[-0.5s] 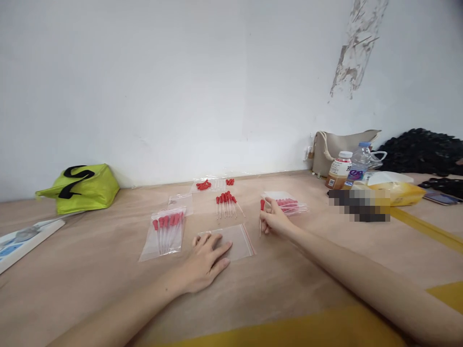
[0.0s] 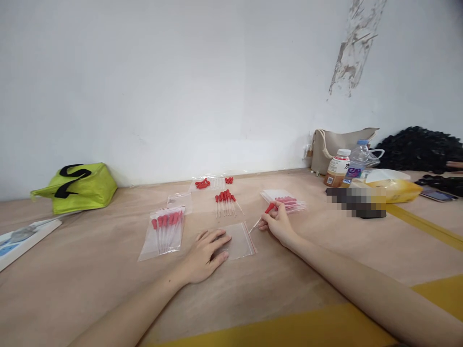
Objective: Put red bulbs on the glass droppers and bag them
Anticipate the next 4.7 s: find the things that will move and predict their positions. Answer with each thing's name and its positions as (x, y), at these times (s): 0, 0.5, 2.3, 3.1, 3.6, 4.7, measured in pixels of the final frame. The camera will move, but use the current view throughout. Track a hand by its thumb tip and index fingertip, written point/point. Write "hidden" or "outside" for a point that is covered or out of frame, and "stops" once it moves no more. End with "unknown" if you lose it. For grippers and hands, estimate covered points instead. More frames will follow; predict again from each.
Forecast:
glass dropper with red bulb: (263, 216) (253, 227) (237, 248) stops
glass dropper with red bulb: hidden hidden (243, 202) (256, 222) (239, 236) (236, 244)
right hand: (261, 214)/(270, 205) (258, 221)/(262, 217) (244, 204)/(242, 198) (262, 215)/(265, 213) (248, 234)/(245, 235) (260, 208)/(257, 210)

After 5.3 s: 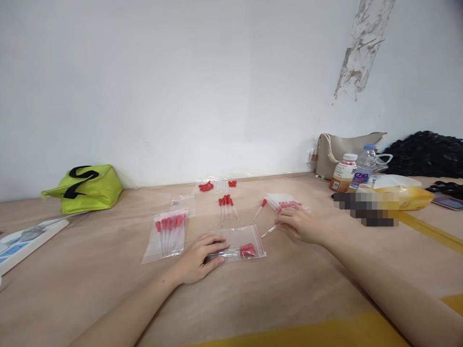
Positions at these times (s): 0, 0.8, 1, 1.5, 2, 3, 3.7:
glass dropper with red bulb: (273, 228) (259, 242) (257, 241) (240, 242) stops
glass dropper with red bulb: (260, 208) (260, 208) (260, 208) (260, 208) (258, 212) (270, 230) (248, 231)
right hand: (282, 224)/(278, 226) (273, 249)/(269, 235) (271, 242)/(272, 238) (255, 238)/(249, 238) (262, 209)/(261, 210) (275, 230)/(269, 229) (254, 233)/(256, 226)

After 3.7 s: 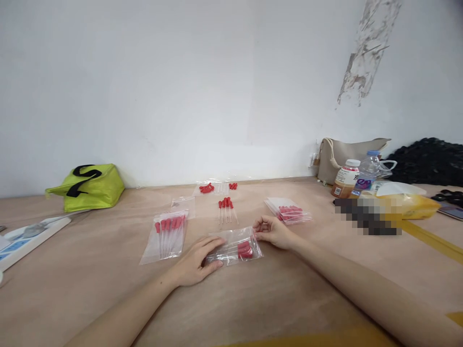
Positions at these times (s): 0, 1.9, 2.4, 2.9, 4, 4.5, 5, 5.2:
clear zip bag: (236, 247) (236, 245) (235, 245) (236, 245) (237, 245) (237, 244) (238, 244) (250, 220)
glass dropper with red bulb: (247, 235) (234, 238) (234, 238) (234, 238) (234, 238) hidden hidden hidden
glass dropper with red bulb: hidden (253, 213) (266, 222) (264, 221) (250, 239) (237, 243) hidden hidden
left hand: (221, 261)/(228, 240) (220, 262)/(229, 243) (220, 261)/(229, 244) (220, 261)/(229, 243) (221, 260)/(227, 239) (220, 261)/(229, 244) (220, 259)/(224, 231) (220, 259)/(223, 231)
right hand: (253, 237)/(255, 230) (252, 213)/(251, 205) (264, 219)/(274, 210) (265, 216)/(274, 214) (255, 240)/(256, 235) (255, 227)/(255, 228) (251, 229)/(258, 233) (266, 209)/(272, 213)

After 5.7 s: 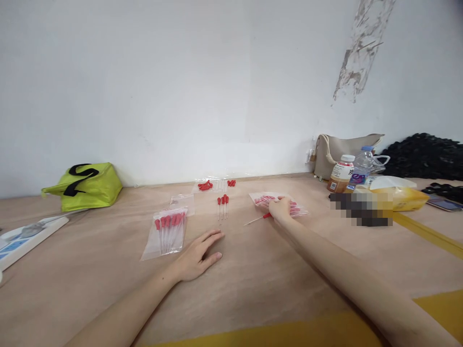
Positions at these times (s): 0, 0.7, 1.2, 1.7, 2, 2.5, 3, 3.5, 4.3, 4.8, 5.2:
clear zip bag: (256, 209) (266, 203) stops
clear zip bag: (182, 203) (182, 203) (185, 198) (196, 191) (240, 210) (238, 236) stops
glass dropper with red bulb: (260, 219) (256, 220) (256, 227) (254, 225) (260, 215) (257, 214) (265, 228) (261, 233) (251, 237) (251, 237) (246, 238)
left hand: (219, 254)/(226, 235) (199, 212)/(195, 215) (195, 203)/(193, 202) (203, 195)/(202, 195) (216, 215)/(220, 219) (221, 252)/(228, 236) (222, 253)/(228, 238) (222, 252)/(227, 235) (223, 254)/(229, 239) stops

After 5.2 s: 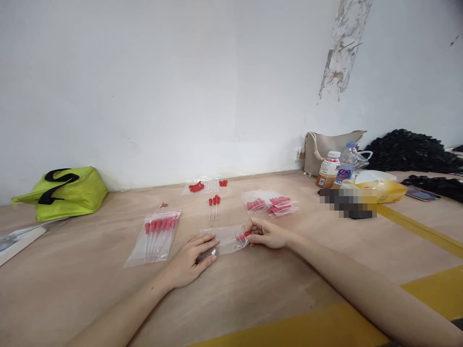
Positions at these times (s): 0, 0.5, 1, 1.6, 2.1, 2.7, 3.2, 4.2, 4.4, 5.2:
glass dropper with red bulb: (237, 239) (234, 243) (230, 247) (234, 249) stops
glass dropper with red bulb: hidden hidden hidden hidden (218, 206) (225, 206) (265, 220) (249, 228) (241, 236) (231, 247)
left hand: (214, 257)/(221, 241) (213, 254)/(221, 242) (215, 255)/(221, 242) (212, 255)/(209, 257) (211, 256)/(220, 249) (211, 256)/(221, 251) (211, 256)/(219, 243) (213, 256)/(219, 242) (212, 256)/(219, 240) (212, 256)/(222, 246)
right hand: (249, 239)/(249, 234) (245, 246)/(246, 240) (239, 244)/(246, 243) (247, 232)/(251, 232) (227, 211)/(228, 210) (222, 205)/(224, 197) (264, 214)/(271, 202) (257, 222)/(261, 220) (253, 235)/(256, 232) (245, 218)/(243, 217)

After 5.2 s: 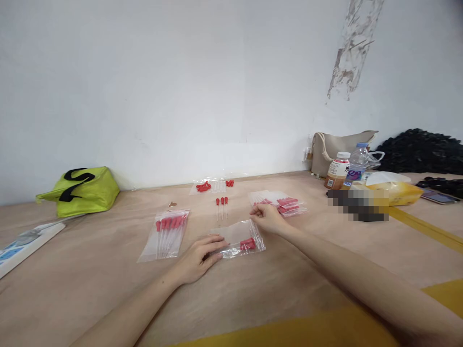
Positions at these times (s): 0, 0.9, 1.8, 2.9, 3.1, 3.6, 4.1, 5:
glass dropper with red bulb: (226, 206) (260, 195) (252, 230) (239, 242) (239, 242) (239, 242) (239, 242) hidden
glass dropper with red bulb: (223, 207) (223, 207) (223, 207) (223, 207) (223, 207) (227, 205) (271, 216) (242, 234)
left hand: (220, 254)/(230, 244) (221, 254)/(229, 244) (220, 254)/(226, 233) (221, 254)/(229, 242) (221, 254)/(228, 242) (221, 255)/(229, 242) (221, 253)/(229, 242) (222, 253)/(229, 236)
right hand: (252, 217)/(250, 216) (257, 195)/(263, 181) (263, 225)/(263, 224) (259, 221)/(258, 222) (244, 212)/(244, 209) (222, 198)/(225, 192) (269, 213)/(276, 201) (255, 230)/(254, 228)

